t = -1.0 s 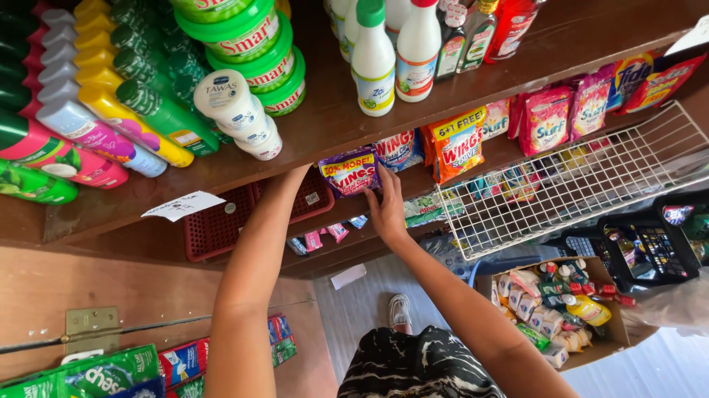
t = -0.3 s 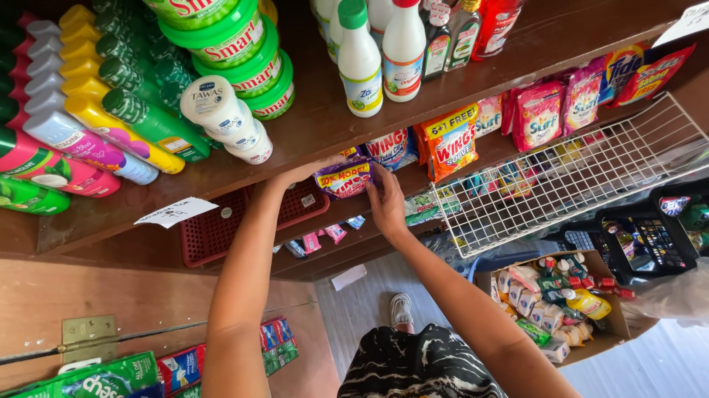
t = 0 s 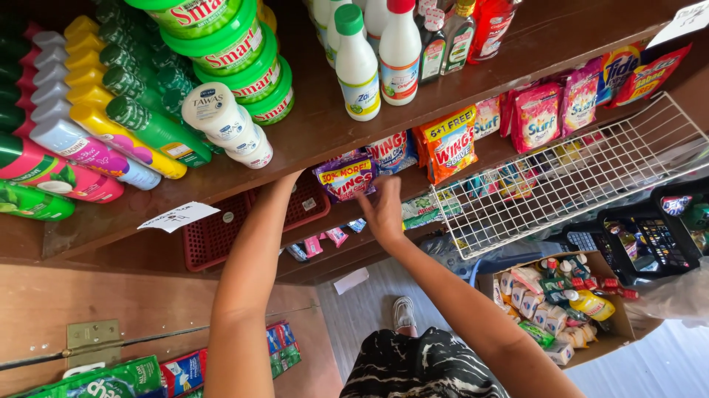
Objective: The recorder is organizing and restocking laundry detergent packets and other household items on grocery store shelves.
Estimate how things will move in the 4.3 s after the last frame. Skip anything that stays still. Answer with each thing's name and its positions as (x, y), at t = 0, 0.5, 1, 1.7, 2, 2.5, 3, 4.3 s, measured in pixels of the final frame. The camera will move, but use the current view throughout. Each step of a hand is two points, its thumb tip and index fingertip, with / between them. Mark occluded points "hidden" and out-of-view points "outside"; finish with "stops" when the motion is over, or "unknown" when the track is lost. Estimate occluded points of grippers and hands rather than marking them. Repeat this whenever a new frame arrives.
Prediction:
purple Wings detergent packet: (346, 179) (343, 174) (333, 170) (341, 169) (338, 160) (367, 172) stops
left hand: (325, 142)/(314, 132) (335, 169)/(334, 153) (306, 139)/(303, 133) (338, 155)/(328, 143) (349, 174)/(341, 159) (471, 289)/(465, 298) (551, 308)/(560, 298) (537, 381)/(529, 365)
right hand: (359, 192)/(373, 178) (342, 191)/(347, 168) (345, 197)/(356, 160) (354, 206)/(359, 169) (380, 239)/(380, 214) (507, 309)/(501, 316) (566, 323)/(558, 317) (603, 348)/(598, 349)

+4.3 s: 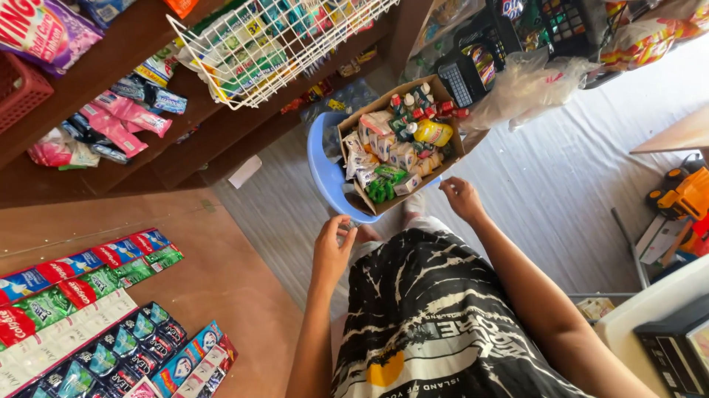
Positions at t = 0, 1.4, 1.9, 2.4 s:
left hand: (355, 230)/(349, 218) (397, 140)/(388, 136) (401, 137)/(400, 126) (383, 126)/(373, 116)
right hand: (443, 183)/(442, 185) (453, 185)/(447, 181) (435, 168)/(431, 166) (414, 141)/(410, 131)

